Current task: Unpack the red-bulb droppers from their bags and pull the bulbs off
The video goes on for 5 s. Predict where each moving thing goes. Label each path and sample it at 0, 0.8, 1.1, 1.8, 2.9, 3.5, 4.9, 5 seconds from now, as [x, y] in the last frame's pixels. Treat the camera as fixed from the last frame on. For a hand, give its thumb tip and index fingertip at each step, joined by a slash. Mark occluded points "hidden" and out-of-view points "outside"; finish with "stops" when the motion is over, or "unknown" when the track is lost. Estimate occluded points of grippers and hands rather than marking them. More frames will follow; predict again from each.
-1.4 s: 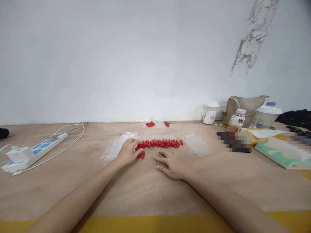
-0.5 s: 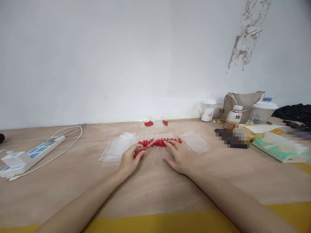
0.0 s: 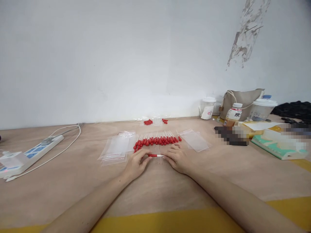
red rubber dropper bulb: [152, 155] [151, 164] [131, 153] [130, 150] hidden hidden [132, 152] [132, 152]
clear glass dropper tube: [161, 155] [159, 163] [169, 148] [160, 157] hidden hidden hidden hidden
red rubber dropper bulb: hidden hidden hidden hidden [143, 142] [138, 142] [128, 141] [127, 141]
clear glass dropper tube: hidden hidden hidden hidden hidden [148, 137] [162, 152] [161, 151]
left hand: [151, 158]/[152, 153] [151, 163]/[151, 164] [134, 153]/[138, 154] [134, 150]/[133, 149] [148, 145]/[146, 142] [141, 143]/[141, 143] [125, 144]/[128, 142] [124, 144]/[128, 141]
right hand: [164, 156]/[161, 155] [164, 162]/[164, 165] [172, 151]/[172, 155] [162, 155]/[161, 153] [163, 159]/[159, 151] [171, 149]/[168, 143] [168, 151]/[166, 153] [166, 151]/[163, 152]

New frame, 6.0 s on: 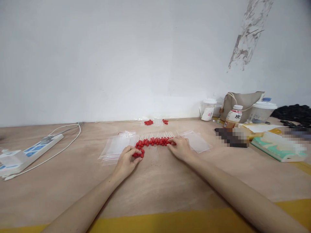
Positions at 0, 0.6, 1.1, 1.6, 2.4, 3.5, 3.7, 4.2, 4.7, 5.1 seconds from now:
red rubber dropper bulb: [172, 142] [170, 139] [166, 156] [164, 160] [177, 147] [175, 151] stops
clear glass dropper tube: hidden [166, 135] [157, 155] [156, 160] [154, 149] hidden hidden hidden hidden hidden
red rubber dropper bulb: hidden hidden hidden hidden hidden hidden hidden [148, 148] [156, 156] [155, 162]
clear glass dropper tube: hidden hidden hidden hidden hidden hidden hidden [156, 142] [168, 154] [163, 161]
left hand: [141, 157]/[141, 154] [142, 157]/[144, 153] [152, 159]/[156, 153] [152, 161]/[154, 160] [148, 154]/[155, 148] [166, 142]/[163, 139] [165, 140]/[163, 141] [147, 152]/[150, 149] [150, 158]/[153, 156] [157, 165]/[158, 161]
right hand: [168, 145]/[168, 142] [171, 137]/[169, 136] [171, 157]/[168, 155] [165, 160]/[166, 160] [179, 148]/[175, 145] [182, 146]/[181, 145] [183, 146]/[182, 146] [175, 156]/[179, 143] [171, 156]/[170, 145] [169, 161]/[166, 162]

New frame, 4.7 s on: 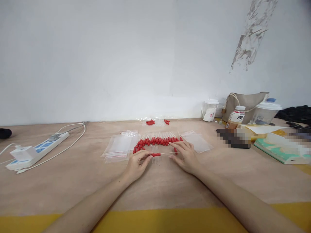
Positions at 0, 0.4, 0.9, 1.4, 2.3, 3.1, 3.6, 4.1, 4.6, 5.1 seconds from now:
red rubber dropper bulb: [156, 155] [155, 161] [155, 164] [130, 142] hidden hidden hidden hidden hidden hidden
clear glass dropper tube: [168, 153] [163, 160] [162, 164] [164, 150] hidden hidden hidden hidden hidden hidden
red rubber dropper bulb: hidden hidden hidden hidden [140, 142] [149, 149] [155, 156] [156, 160] [156, 162] [133, 141]
clear glass dropper tube: hidden hidden hidden hidden hidden [162, 150] [162, 156] [161, 160] [161, 162] [165, 152]
left hand: [151, 157]/[154, 154] [157, 163]/[159, 160] [151, 163]/[151, 166] [128, 144]/[130, 141] [140, 142]/[136, 141] [146, 151]/[146, 151] [152, 159]/[152, 157] [157, 161]/[156, 162] [155, 162]/[155, 164] [132, 144]/[135, 141]
right hand: [172, 155]/[170, 144] [169, 160]/[167, 161] [172, 162]/[171, 165] [171, 151]/[168, 151] [171, 152]/[172, 152] [174, 154]/[176, 147] [165, 158]/[161, 156] [166, 160]/[162, 161] [167, 161]/[164, 164] [172, 151]/[169, 152]

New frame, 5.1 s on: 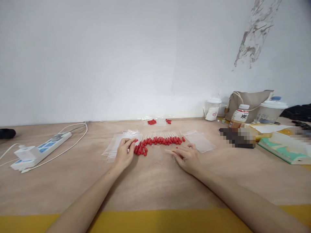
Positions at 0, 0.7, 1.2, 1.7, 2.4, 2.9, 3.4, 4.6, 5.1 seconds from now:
red rubber dropper bulb: [135, 140] [134, 148] hidden hidden hidden hidden hidden hidden hidden
clear glass dropper tube: [168, 151] [159, 156] hidden hidden hidden hidden hidden hidden hidden
red rubber dropper bulb: hidden hidden hidden hidden [151, 152] [169, 155] [168, 159] [182, 148] [181, 149]
clear glass dropper tube: hidden hidden hidden hidden [158, 140] [162, 153] [162, 160] [152, 154] hidden
left hand: [134, 144]/[138, 140] [134, 145]/[135, 149] [135, 140]/[134, 141] [142, 140]/[139, 141] [154, 146]/[152, 148] [162, 153]/[162, 148] [162, 159]/[162, 160] [149, 150]/[153, 148] [160, 162]/[157, 148]
right hand: [175, 151]/[172, 151] [160, 155]/[164, 157] [180, 143]/[180, 153] [181, 146]/[182, 153] [178, 150]/[178, 147] [169, 156]/[168, 156] [171, 159]/[170, 160] [182, 148]/[181, 149] [181, 147]/[181, 150]

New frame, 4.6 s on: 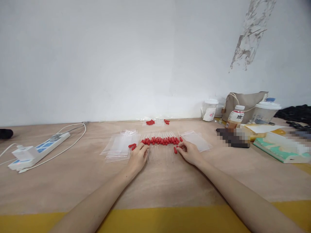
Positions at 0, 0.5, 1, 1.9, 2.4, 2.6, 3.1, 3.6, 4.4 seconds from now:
red rubber dropper bulb: hidden hidden [150, 140] [157, 157] [160, 155] [176, 144] [173, 154] [167, 158] [173, 156]
clear glass dropper tube: hidden hidden hidden [165, 155] [168, 155] [170, 150] [163, 155] [160, 159] [156, 159]
left hand: [146, 150]/[150, 148] [158, 161]/[154, 147] [154, 141]/[151, 140] [152, 157]/[155, 159] [158, 162]/[158, 148] [158, 158]/[158, 150] [158, 157]/[159, 157] [155, 160]/[155, 162] [150, 160]/[151, 161]
right hand: [179, 148]/[179, 148] [179, 147]/[178, 150] [180, 147]/[178, 149] [168, 158]/[165, 151] [170, 156]/[167, 157] [171, 151]/[166, 151] [166, 157]/[168, 154] [167, 160]/[168, 158] [177, 155]/[173, 157]

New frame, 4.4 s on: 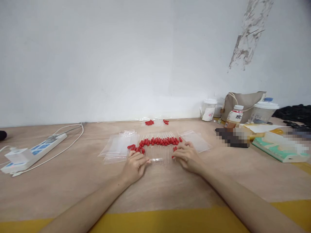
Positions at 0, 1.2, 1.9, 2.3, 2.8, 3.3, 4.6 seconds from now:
red rubber dropper bulb: [173, 157] [180, 149] stops
red rubber dropper bulb: hidden hidden hidden [143, 141] [142, 140] [158, 160] [168, 163]
clear glass dropper tube: hidden hidden hidden hidden [150, 134] [166, 156] [161, 163]
left hand: [149, 162]/[150, 163] [157, 163]/[153, 156] [141, 147]/[139, 148] [143, 142]/[143, 140] [141, 142]/[142, 141] [151, 162]/[155, 162] [155, 163]/[156, 163]
right hand: [177, 156]/[173, 158] [182, 145]/[181, 146] [184, 145]/[183, 146] [183, 145]/[183, 146] [181, 145]/[181, 144] [169, 160]/[165, 156] [167, 164]/[169, 163]

